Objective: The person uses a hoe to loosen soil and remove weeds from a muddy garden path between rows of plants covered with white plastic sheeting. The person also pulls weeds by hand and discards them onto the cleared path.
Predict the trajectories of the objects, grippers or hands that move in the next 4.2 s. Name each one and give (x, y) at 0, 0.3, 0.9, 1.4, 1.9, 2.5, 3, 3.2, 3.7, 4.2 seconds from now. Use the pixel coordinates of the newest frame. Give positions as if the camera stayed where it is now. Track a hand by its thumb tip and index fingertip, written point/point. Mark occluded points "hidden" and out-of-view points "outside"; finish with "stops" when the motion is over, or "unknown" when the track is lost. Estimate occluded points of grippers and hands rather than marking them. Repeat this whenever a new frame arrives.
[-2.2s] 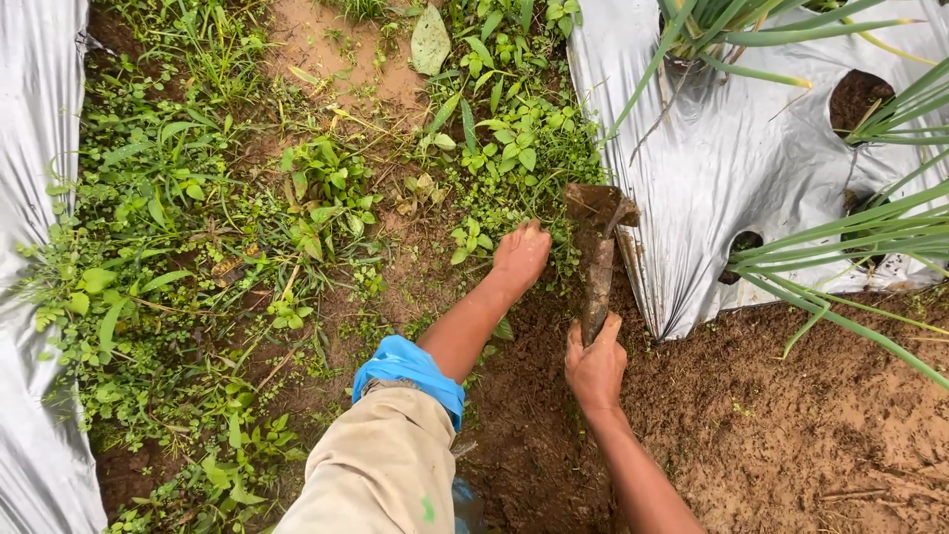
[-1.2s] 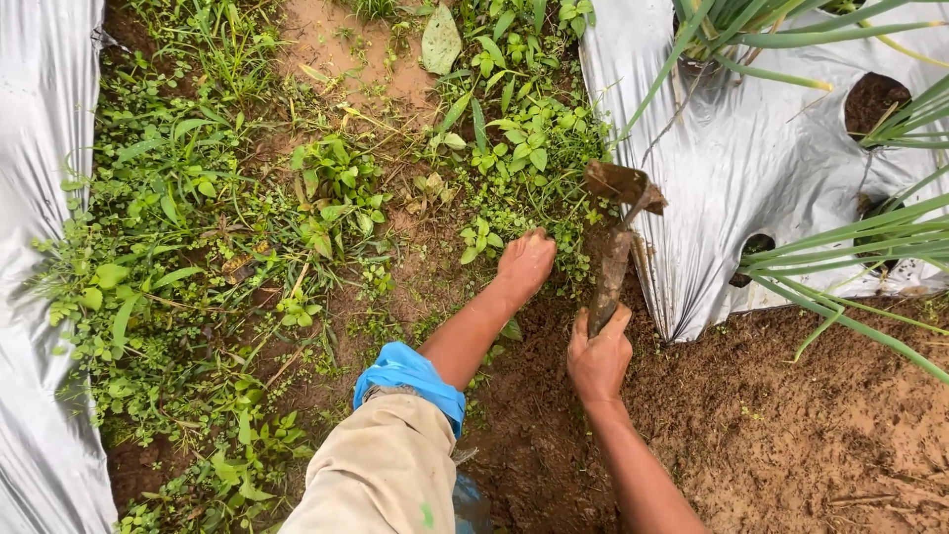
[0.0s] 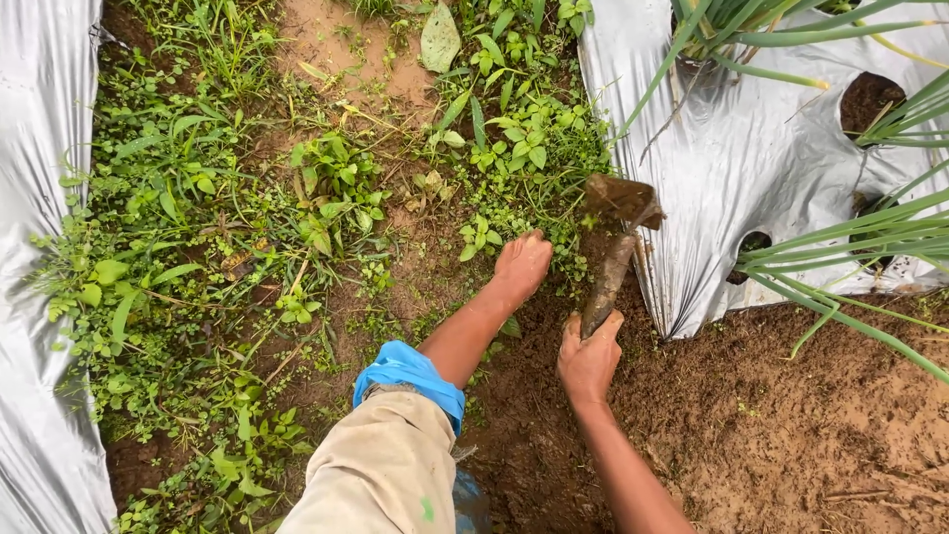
short wooden-handled hoe: (620, 249) (620, 248) (608, 264) (601, 262) (609, 257) (606, 256) (607, 263) (616, 264) (617, 280) (618, 276)
clump of small green weeds: (559, 246) (558, 245) (558, 252) (555, 253) (558, 254) (558, 256) (560, 265) stops
left hand: (534, 261)/(539, 264) (532, 261)/(537, 266) (532, 268)/(535, 272) (527, 266)/(530, 270) (531, 268)/(534, 272) (535, 271)/(537, 274) (534, 286)/(536, 288) (539, 290)/(539, 290) (552, 294)/(543, 287) (542, 300)/(533, 294)
right hand: (573, 322)/(590, 319) (569, 326)/(582, 320) (577, 341)/(588, 333) (571, 336)/(584, 332) (574, 333)/(587, 328) (572, 327)/(585, 321) (574, 338)/(587, 331) (577, 342)/(591, 332) (582, 356)/(594, 347) (579, 359)/(585, 352)

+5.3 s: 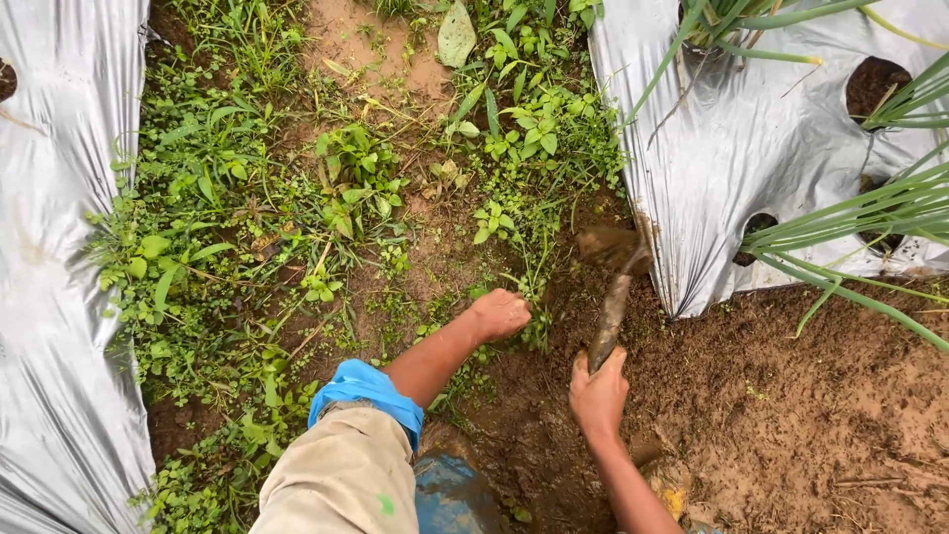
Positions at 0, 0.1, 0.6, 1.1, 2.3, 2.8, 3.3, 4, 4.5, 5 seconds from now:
short wooden-handled hoe: (620, 288) (609, 293) (595, 297) (602, 298) (598, 275) (599, 265) (597, 274) (570, 347) (583, 316) (608, 302)
left hand: (508, 310)/(509, 320) (512, 308)/(508, 321) (521, 301)/(520, 316) (517, 304)/(520, 315) (516, 306)/(517, 309) (514, 312)/(517, 309) (515, 313)/(516, 313) (502, 308)/(511, 300) (513, 319)/(518, 304) (513, 329)/(514, 327)
right hand: (584, 362)/(595, 354) (578, 368)/(589, 358) (563, 375)/(577, 363) (563, 375)/(574, 367) (566, 354)/(580, 340) (576, 343)/(589, 331) (569, 351)/(581, 344) (551, 419)/(559, 409) (560, 394)/(571, 377) (566, 374)/(582, 362)

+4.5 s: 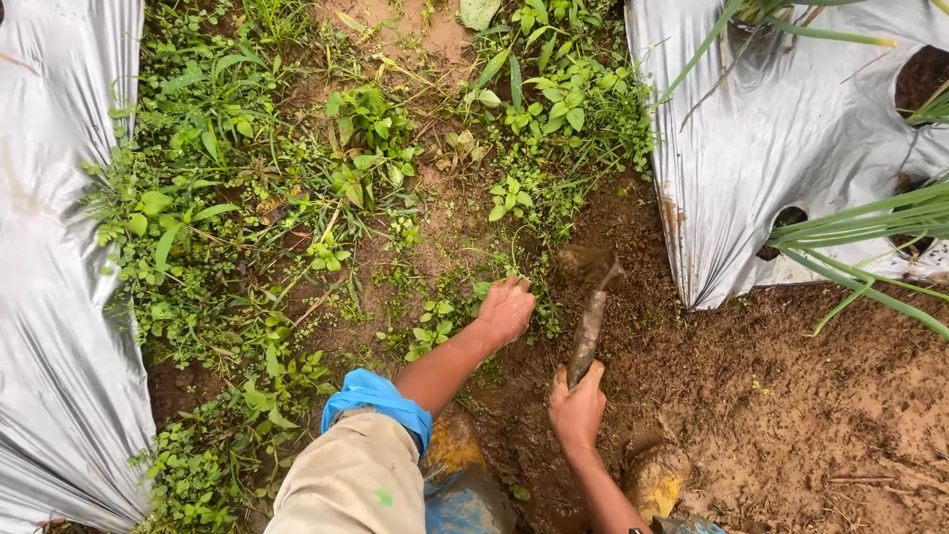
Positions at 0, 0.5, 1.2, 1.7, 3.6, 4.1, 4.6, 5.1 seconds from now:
short wooden-handled hoe: (596, 303) (624, 289) (614, 290) (613, 274) (589, 288) (564, 345) (553, 361) (553, 358)
clump of small green weeds: (538, 304) (539, 307) (532, 296) (530, 294) (535, 304) (523, 311) (506, 323) (501, 320)
left hand: (522, 301)/(527, 286) (520, 311)/(521, 309) (515, 314)/(517, 307) (517, 298)/(517, 283) (540, 301)/(524, 287) (491, 306)/(533, 297) (496, 331)/(502, 337) (497, 333)/(512, 322)
right hand: (567, 379)/(580, 362) (576, 360)/(593, 348) (565, 362)/(582, 351) (568, 350)/(585, 337) (553, 355)/(572, 345) (534, 411)/(551, 401) (515, 432)/(554, 417) (524, 425)/(549, 410)

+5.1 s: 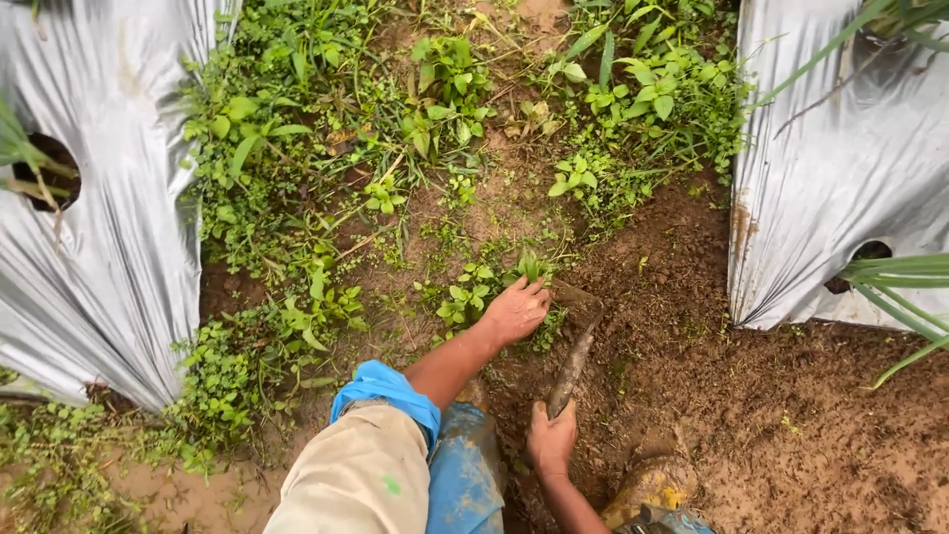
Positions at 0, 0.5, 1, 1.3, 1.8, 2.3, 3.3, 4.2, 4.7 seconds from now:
short wooden-handled hoe: (581, 344) (635, 278) (626, 282) (636, 280) (623, 278) (606, 285) (595, 312) (612, 306) (593, 307)
left hand: (530, 308)/(547, 301) (533, 309)/(531, 311) (528, 324)/(539, 296) (544, 303)/(540, 284) (544, 306)/(539, 288) (548, 315)/(541, 296) (542, 328)/(534, 311) (532, 329)/(521, 313) (531, 328)/(520, 314)
right hand: (539, 400)/(566, 394) (588, 347)/(606, 336) (580, 352)/(596, 341) (585, 347)/(604, 336) (580, 348)/(599, 338) (572, 356)/(586, 344) (558, 390)/(570, 375) (562, 379)/(579, 364) (552, 378)/(575, 362)

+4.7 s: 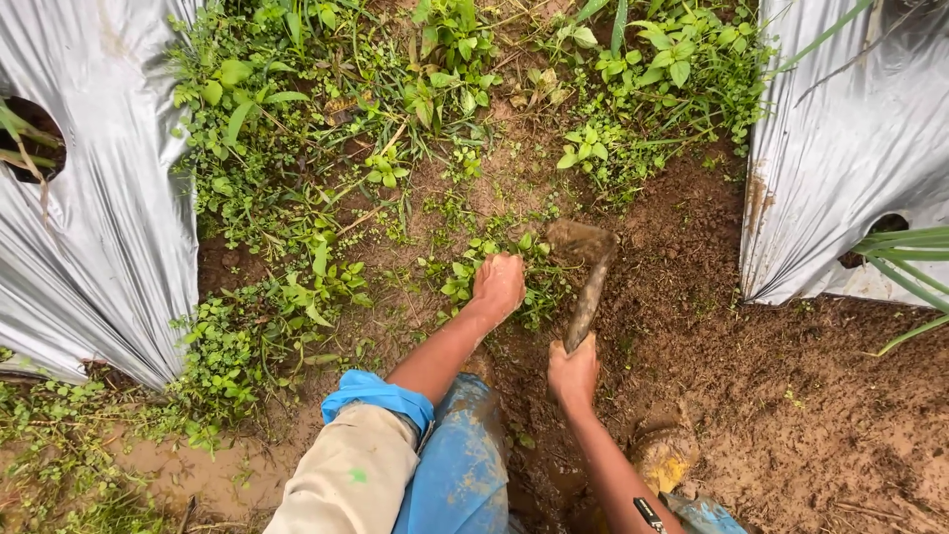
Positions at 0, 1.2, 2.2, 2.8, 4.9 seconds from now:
short wooden-handled hoe: (596, 277) (603, 259) (594, 270) (600, 298) (591, 336)
clump of small green weeds: (537, 279) (540, 280) (546, 297) (553, 308) (552, 322)
left hand: (531, 301)/(519, 287) (538, 295)/(520, 276) (506, 287)/(518, 297) (514, 289)/(521, 293) (527, 329)/(564, 298)
right hand: (555, 349)/(577, 333) (563, 326)/(580, 317) (577, 350)/(586, 337) (578, 377)/(585, 362) (574, 413)/(579, 401)

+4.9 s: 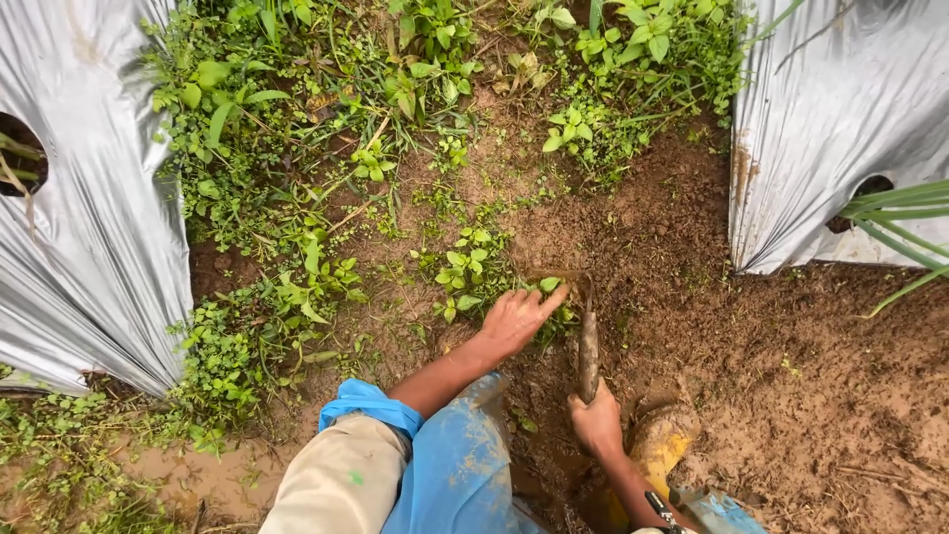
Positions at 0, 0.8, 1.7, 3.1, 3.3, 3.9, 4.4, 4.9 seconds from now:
short wooden-handled hoe: (587, 323) (613, 257) (601, 313) (627, 290) (649, 277) (635, 295) (645, 341) (645, 341)
left hand: (524, 321)/(558, 287) (523, 313)/(526, 307) (515, 292)/(523, 285) (537, 322)/(549, 306) (564, 312)/(553, 318) (504, 282)/(514, 273) (488, 271)/(502, 238) (478, 267)/(490, 242)
right hand: (574, 401)/(579, 389) (586, 338)/(602, 319) (582, 397)/(600, 373) (587, 362)/(604, 350) (610, 337)/(632, 332) (630, 324)/(646, 311) (631, 200)/(648, 168) (565, 219)/(567, 193)

